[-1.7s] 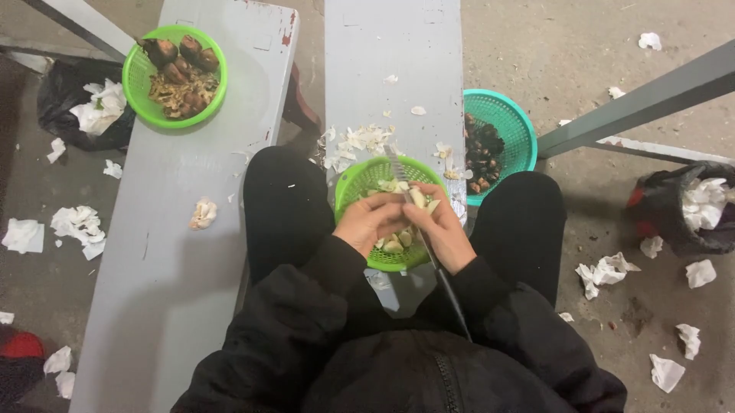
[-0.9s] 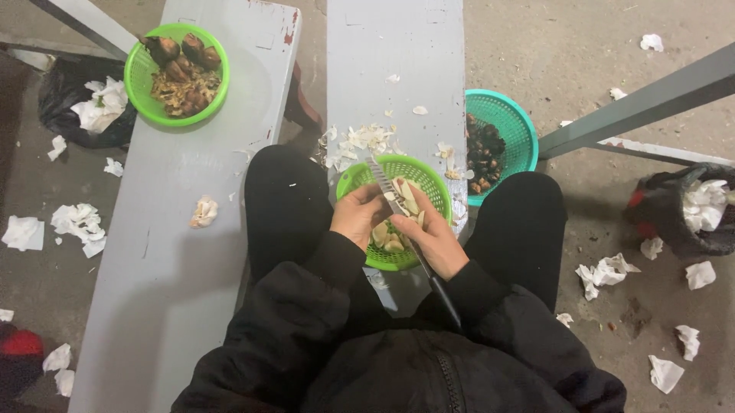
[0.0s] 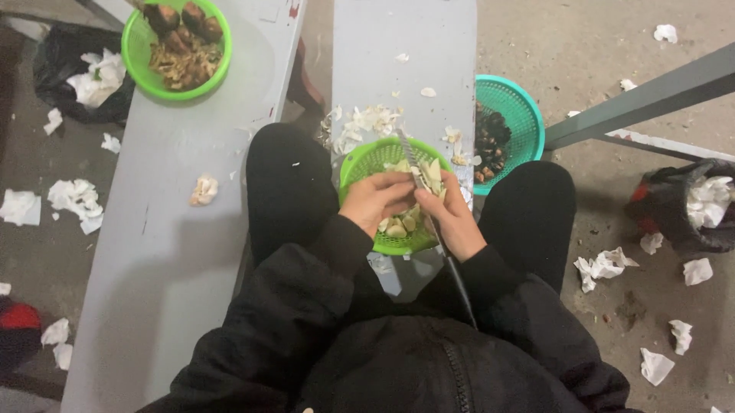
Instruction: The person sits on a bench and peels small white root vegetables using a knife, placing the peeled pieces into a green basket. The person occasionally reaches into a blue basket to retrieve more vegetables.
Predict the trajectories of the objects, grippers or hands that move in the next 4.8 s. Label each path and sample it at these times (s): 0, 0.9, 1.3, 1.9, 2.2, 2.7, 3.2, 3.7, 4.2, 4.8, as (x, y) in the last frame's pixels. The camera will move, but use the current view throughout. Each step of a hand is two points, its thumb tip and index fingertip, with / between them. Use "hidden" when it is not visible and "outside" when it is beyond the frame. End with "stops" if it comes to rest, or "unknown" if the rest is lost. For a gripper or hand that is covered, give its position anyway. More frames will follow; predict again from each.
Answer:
kitchen knife with black handle: (436, 231) (437, 236) (419, 231) (422, 227) (419, 227) (439, 244) (423, 235) (419, 232) (420, 247) (420, 229)
handful of white garlic slices: (431, 178) (426, 180) (411, 189) (416, 186) (411, 185) (414, 180) (408, 190) (404, 187) (407, 183) (417, 198)
left hand: (416, 185)/(411, 174) (393, 181)/(385, 165) (391, 177)/(392, 169) (401, 186)/(397, 174) (397, 175)/(391, 162) (405, 187)/(398, 173) (394, 180)/(386, 167) (391, 177)/(386, 168) (397, 204)/(394, 188) (397, 189)/(403, 163)
right hand: (420, 189)/(423, 168) (418, 199)/(429, 173) (391, 202)/(403, 163) (398, 201)/(404, 165) (391, 200)/(404, 167) (411, 194)/(418, 171) (401, 208)/(405, 176) (396, 200)/(400, 167) (399, 195)/(409, 170) (412, 215)/(419, 170)

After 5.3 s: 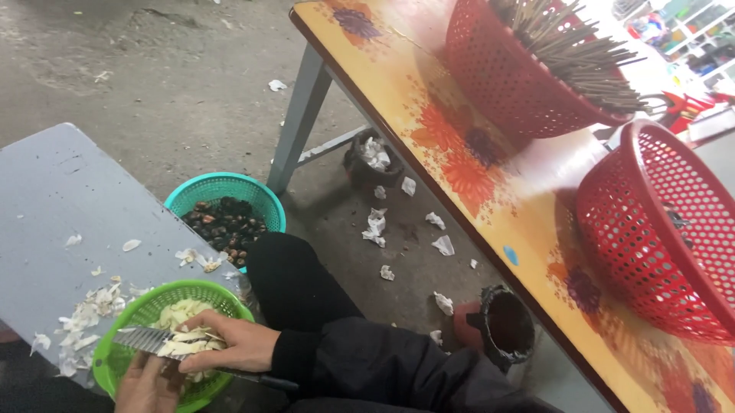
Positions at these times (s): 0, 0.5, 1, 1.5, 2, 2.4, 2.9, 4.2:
handful of white garlic slices: (191, 342) (179, 337) (175, 339) (181, 333) (188, 335) (187, 343) (183, 346) (177, 352)
left hand: (168, 341)/(164, 328) (180, 359)/(176, 354) (166, 342)/(160, 336) (186, 344)/(176, 342) (185, 351)/(179, 346) (171, 355)/(161, 352) (162, 357)/(153, 354) (150, 353)/(129, 342)
right hand: (192, 356)/(180, 327) (185, 354)/(180, 328) (169, 363)/(163, 321) (180, 353)/(172, 326) (185, 355)/(179, 329) (177, 371)/(171, 337) (175, 368)/(158, 332) (172, 372)/(161, 329)

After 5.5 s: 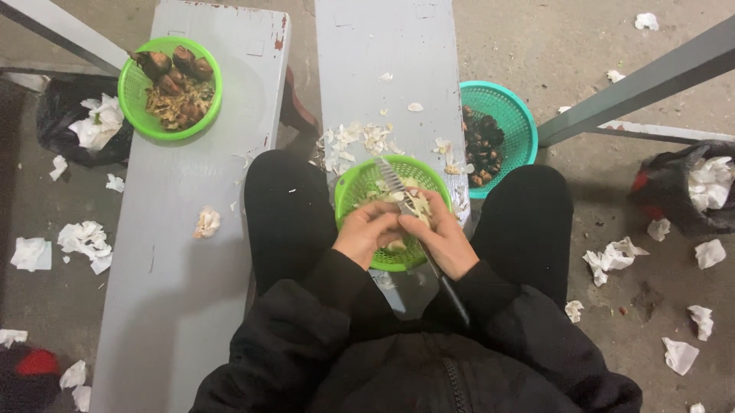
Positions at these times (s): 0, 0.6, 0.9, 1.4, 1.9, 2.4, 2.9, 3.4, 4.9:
handful of white garlic slices: (418, 206) (416, 208) (401, 212) (401, 211) (400, 210) (403, 211) (416, 198) (417, 201) (406, 211)
left hand: (404, 216)/(402, 212) (403, 214)/(402, 209) (387, 199)/(382, 201) (386, 200)/(385, 199) (384, 201)/(383, 198) (387, 200)/(384, 198) (389, 210)/(388, 195) (394, 210)/(393, 191) (387, 197)/(387, 190)
right hand: (401, 218)/(407, 189) (401, 216)/(410, 197) (383, 227)/(394, 186) (385, 225)/(397, 186) (388, 228)/(399, 188) (388, 228)/(399, 190) (410, 215)/(425, 188) (405, 218)/(414, 180) (394, 226)/(404, 187)

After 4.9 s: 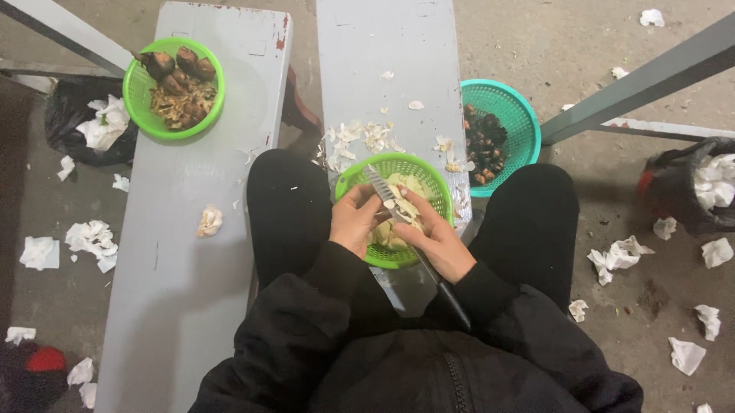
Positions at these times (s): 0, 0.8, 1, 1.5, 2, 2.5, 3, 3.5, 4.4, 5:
left hand: (387, 196)/(387, 189) (389, 194)/(385, 188) (395, 202)/(391, 195) (394, 206)/(390, 189) (391, 196)/(388, 183) (385, 199)/(385, 191) (393, 196)/(389, 190) (388, 197)/(385, 196) (390, 204)/(385, 186) (409, 209)/(407, 202)

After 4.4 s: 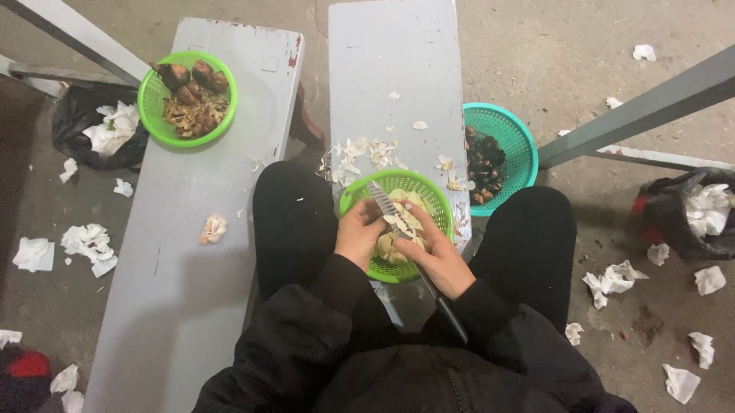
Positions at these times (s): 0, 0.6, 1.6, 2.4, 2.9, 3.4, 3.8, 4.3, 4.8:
kitchen knife with black handle: (417, 262) (428, 256) (421, 260) (426, 256) (424, 255) (419, 259) (417, 260) (420, 257) (432, 264)
left hand: (392, 219)/(388, 201) (412, 225)/(409, 218) (399, 219)/(397, 211) (404, 225)/(404, 219) (401, 224)/(399, 219) (392, 224)/(392, 214) (391, 223)/(393, 213) (393, 223)/(393, 213) (388, 250)/(378, 233)
right hand: (393, 238)/(404, 198) (407, 230)/(414, 208) (396, 234)/(408, 207) (404, 232)/(412, 211) (405, 232)/(414, 212) (400, 237)/(407, 210) (396, 236)/(404, 203) (401, 235)/(408, 208) (411, 225)/(417, 201)

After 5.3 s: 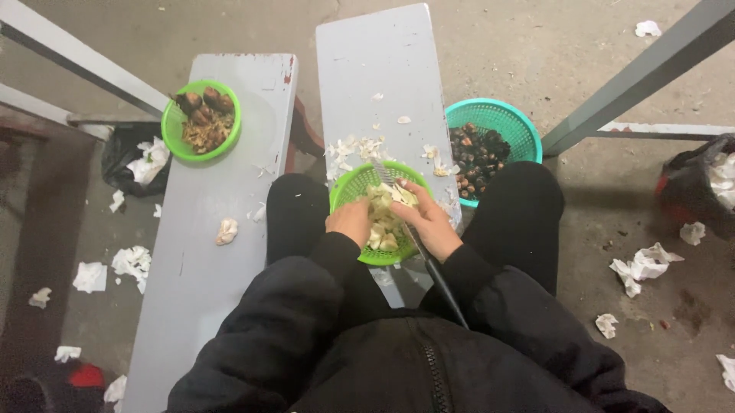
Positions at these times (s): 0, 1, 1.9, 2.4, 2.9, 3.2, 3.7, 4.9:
kitchen knife with black handle: (418, 243) (404, 246) (411, 245) (403, 241) (407, 240) (410, 242) (408, 240) (404, 237)
left hand: (368, 224)/(366, 215) (368, 205)/(362, 198) (369, 203)/(366, 193) (373, 203)/(376, 196) (377, 201)/(375, 193) (385, 207)/(383, 199) (384, 209)/(383, 203) (377, 209)/(378, 197)
right hand: (392, 205)/(401, 180) (381, 210)/(394, 185) (398, 213)/(397, 188) (385, 214)/(386, 190) (384, 213)/(386, 189) (388, 211)/(391, 194) (388, 212)/(385, 195) (384, 210)/(383, 188)

